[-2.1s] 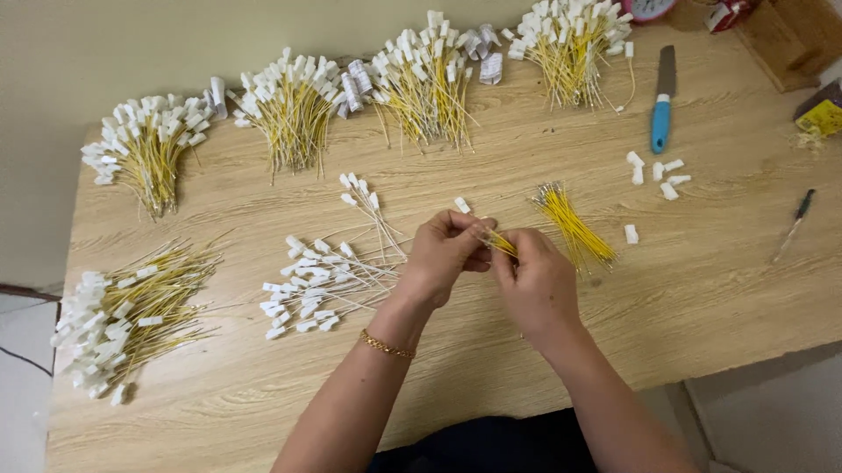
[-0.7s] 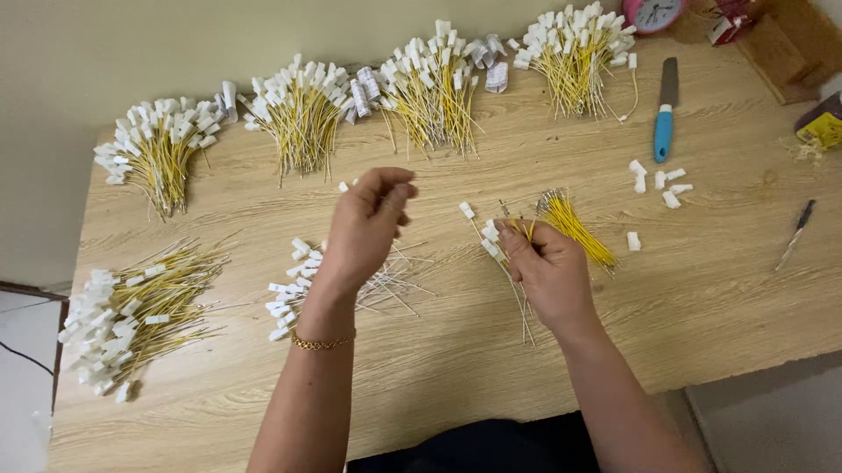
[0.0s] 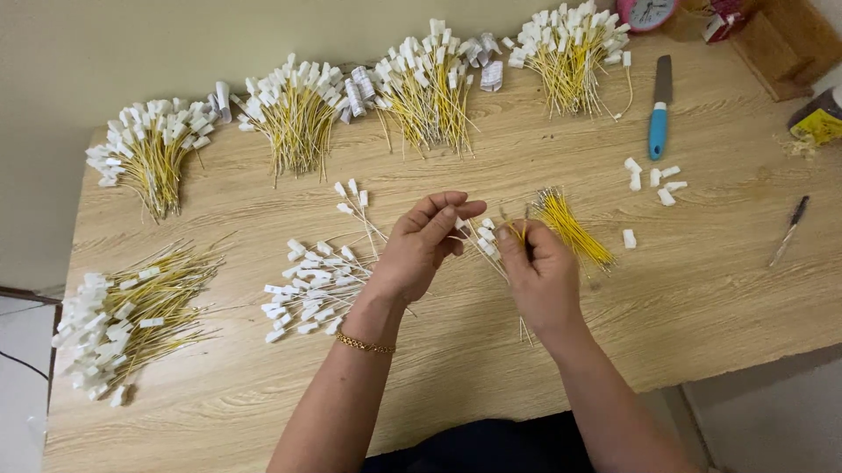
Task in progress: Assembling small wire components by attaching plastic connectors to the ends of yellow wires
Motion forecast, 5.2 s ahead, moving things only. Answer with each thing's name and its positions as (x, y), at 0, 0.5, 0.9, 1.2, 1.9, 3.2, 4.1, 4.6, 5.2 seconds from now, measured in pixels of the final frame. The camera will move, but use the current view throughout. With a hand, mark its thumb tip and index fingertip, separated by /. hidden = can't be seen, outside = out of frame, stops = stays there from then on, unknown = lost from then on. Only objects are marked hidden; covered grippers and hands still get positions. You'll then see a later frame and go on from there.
small bunch of yellow wires: (518, 233) (509, 244) (506, 240) (508, 241) (507, 249) (520, 245) (513, 251) (532, 231) (495, 232)
white wire with plastic connector: (462, 226) (473, 228) (475, 232) (483, 233) (486, 238) (487, 233) (492, 240) (489, 232) hidden
left hand: (452, 209)/(462, 198) (462, 218)/(469, 206) (466, 221)/(472, 211) (476, 219)/(481, 210) (480, 226)/(486, 218) (478, 220)/(481, 212) (489, 229)/(489, 224) (485, 248)/(483, 234) (358, 201)/(358, 199)
right hand: (496, 235)/(494, 249) (495, 238)/(501, 241) (490, 235)/(493, 244) (497, 242)/(501, 246) (497, 253)/(501, 253) (505, 245)/(512, 248) (501, 250)/(506, 250) (525, 235)/(527, 253) (483, 237)/(478, 237)

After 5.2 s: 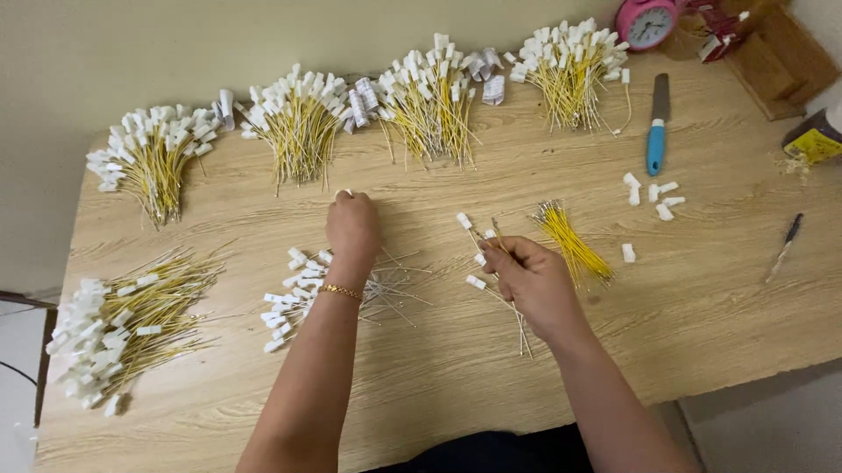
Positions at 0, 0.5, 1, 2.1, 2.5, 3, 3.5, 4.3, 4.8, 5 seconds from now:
small bunch of yellow wires: (500, 243) (499, 245) (519, 251) (517, 256) (515, 259) (539, 234) (488, 245) (489, 252) (516, 247) (510, 260)
white wire with plastic connector: (347, 193) (406, 208) (487, 258) (480, 248) (493, 254) (490, 262) hidden hidden hidden hidden
white wire with plastic connector: (342, 199) (342, 199) (342, 199) (342, 199) (342, 199) (342, 199) (382, 214) (475, 247) (479, 241) (471, 244)
left hand: (361, 209)/(361, 207) (430, 202)/(437, 191) (487, 243)/(488, 238) (478, 225)/(473, 235) (494, 236)/(486, 241) (467, 234)/(452, 221) (355, 202)/(343, 196) (476, 242)/(476, 231) (474, 233)/(478, 222) (462, 220)/(469, 217)
right hand: (489, 248)/(483, 248) (487, 249)/(485, 250) (494, 253)/(493, 250) (502, 256)/(500, 262) (505, 257)/(504, 265) (530, 236)/(530, 242) (484, 249)/(480, 249) (485, 256)/(484, 254) (495, 253)/(493, 257) (488, 257)/(488, 262)

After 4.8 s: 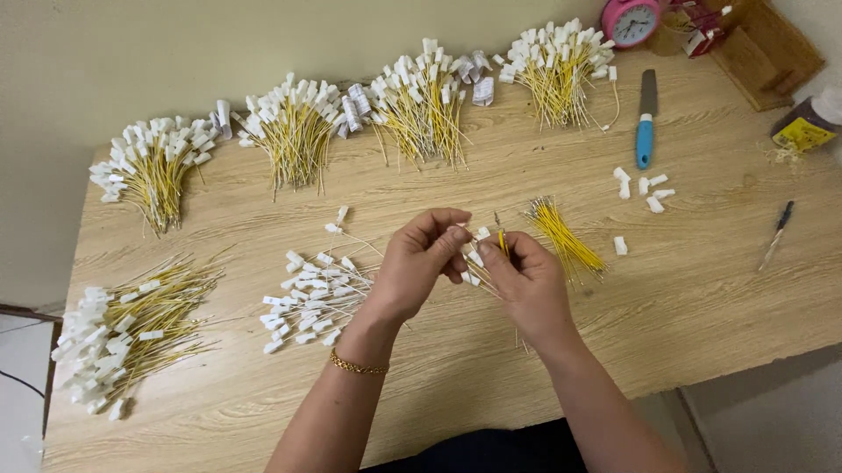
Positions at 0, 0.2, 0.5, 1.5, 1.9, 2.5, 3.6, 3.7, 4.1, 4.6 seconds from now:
small bunch of yellow wires: (503, 242) (498, 254) (496, 257) (507, 251) (506, 257) (497, 259) (494, 248) (476, 249) stops
white wire with plastic connector: (342, 214) (342, 214) (342, 214) (342, 214) (342, 214) (342, 214) hidden hidden (359, 187) (448, 269)
left hand: (462, 230)/(466, 219) (450, 218)/(458, 215) (451, 218)/(455, 224) (462, 232)/(475, 218) (465, 226)/(471, 225) (471, 226)/(472, 231) (357, 212)/(350, 197) (340, 212)/(341, 206) (360, 195)/(366, 184) (464, 235)/(465, 233)

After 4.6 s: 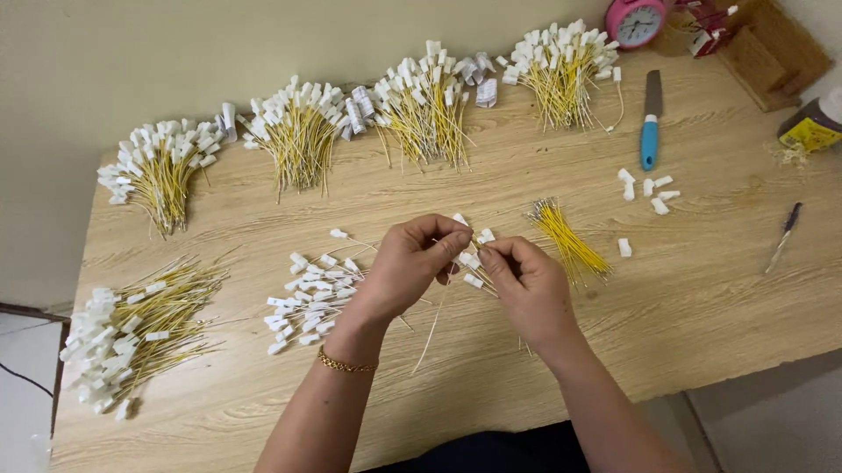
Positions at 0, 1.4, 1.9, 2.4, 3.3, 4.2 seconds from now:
small bunch of yellow wires: (479, 247) (490, 250) (493, 251) (493, 254) (499, 271) (494, 269)
white wire with plastic connector: (450, 269) (474, 257) (475, 263) (475, 253) (468, 243) (473, 254)
right hand: (483, 253)/(479, 259) (494, 243)/(487, 254) (495, 240)/(493, 257) (486, 242)/(488, 259) (477, 259)/(487, 260) (481, 263)/(491, 268)

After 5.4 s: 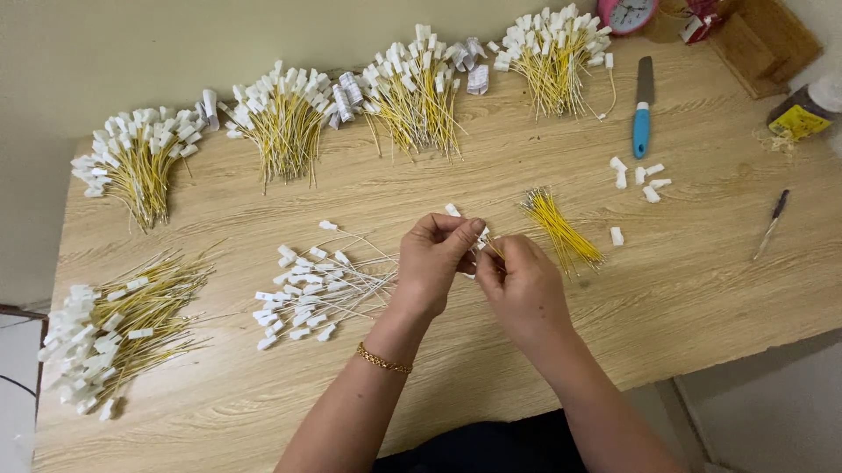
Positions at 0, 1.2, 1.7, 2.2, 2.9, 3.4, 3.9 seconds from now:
small bunch of yellow wires: (496, 252) (500, 252) (499, 258) (519, 233) (470, 252) (472, 246) (471, 243)
white wire with plastic connector: (329, 226) (329, 226) (329, 226) (329, 226) (339, 217) (461, 242) (461, 239)
left hand: (482, 218)/(470, 226) (473, 228)/(475, 224) (481, 235)/(480, 230) (402, 211)/(406, 208) (340, 215)/(334, 211) (455, 243)/(461, 238) (460, 238)/(461, 226)
right hand: (487, 255)/(489, 258) (498, 256)/(502, 254) (494, 259)/(499, 260) (509, 233)/(508, 238) (469, 251)/(464, 252) (467, 251)/(464, 249) (465, 242)/(464, 240)

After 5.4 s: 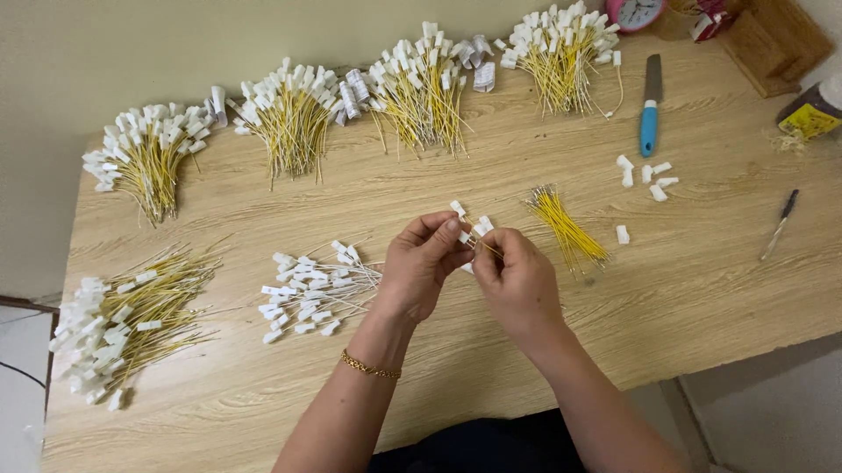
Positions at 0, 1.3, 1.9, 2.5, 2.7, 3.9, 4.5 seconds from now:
small bunch of yellow wires: (488, 248) (483, 241) (470, 247) (471, 253) (472, 256) (482, 253) (482, 255)
white wire with plastic connector: hidden hidden (390, 227) (446, 240) (449, 241) (466, 245) (468, 244)
left hand: (454, 222)/(455, 217) (361, 254)/(350, 246) (396, 234)/(395, 221) (437, 219)/(437, 212) (442, 220)/(441, 226) (457, 214)/(452, 228) (465, 223)/(457, 234)
right hand: (477, 248)/(481, 249) (480, 252)/(476, 228) (464, 249)/(463, 250) (467, 252)/(468, 256) (466, 251)/(471, 257) (483, 252)/(484, 256) (481, 251)/(481, 258)

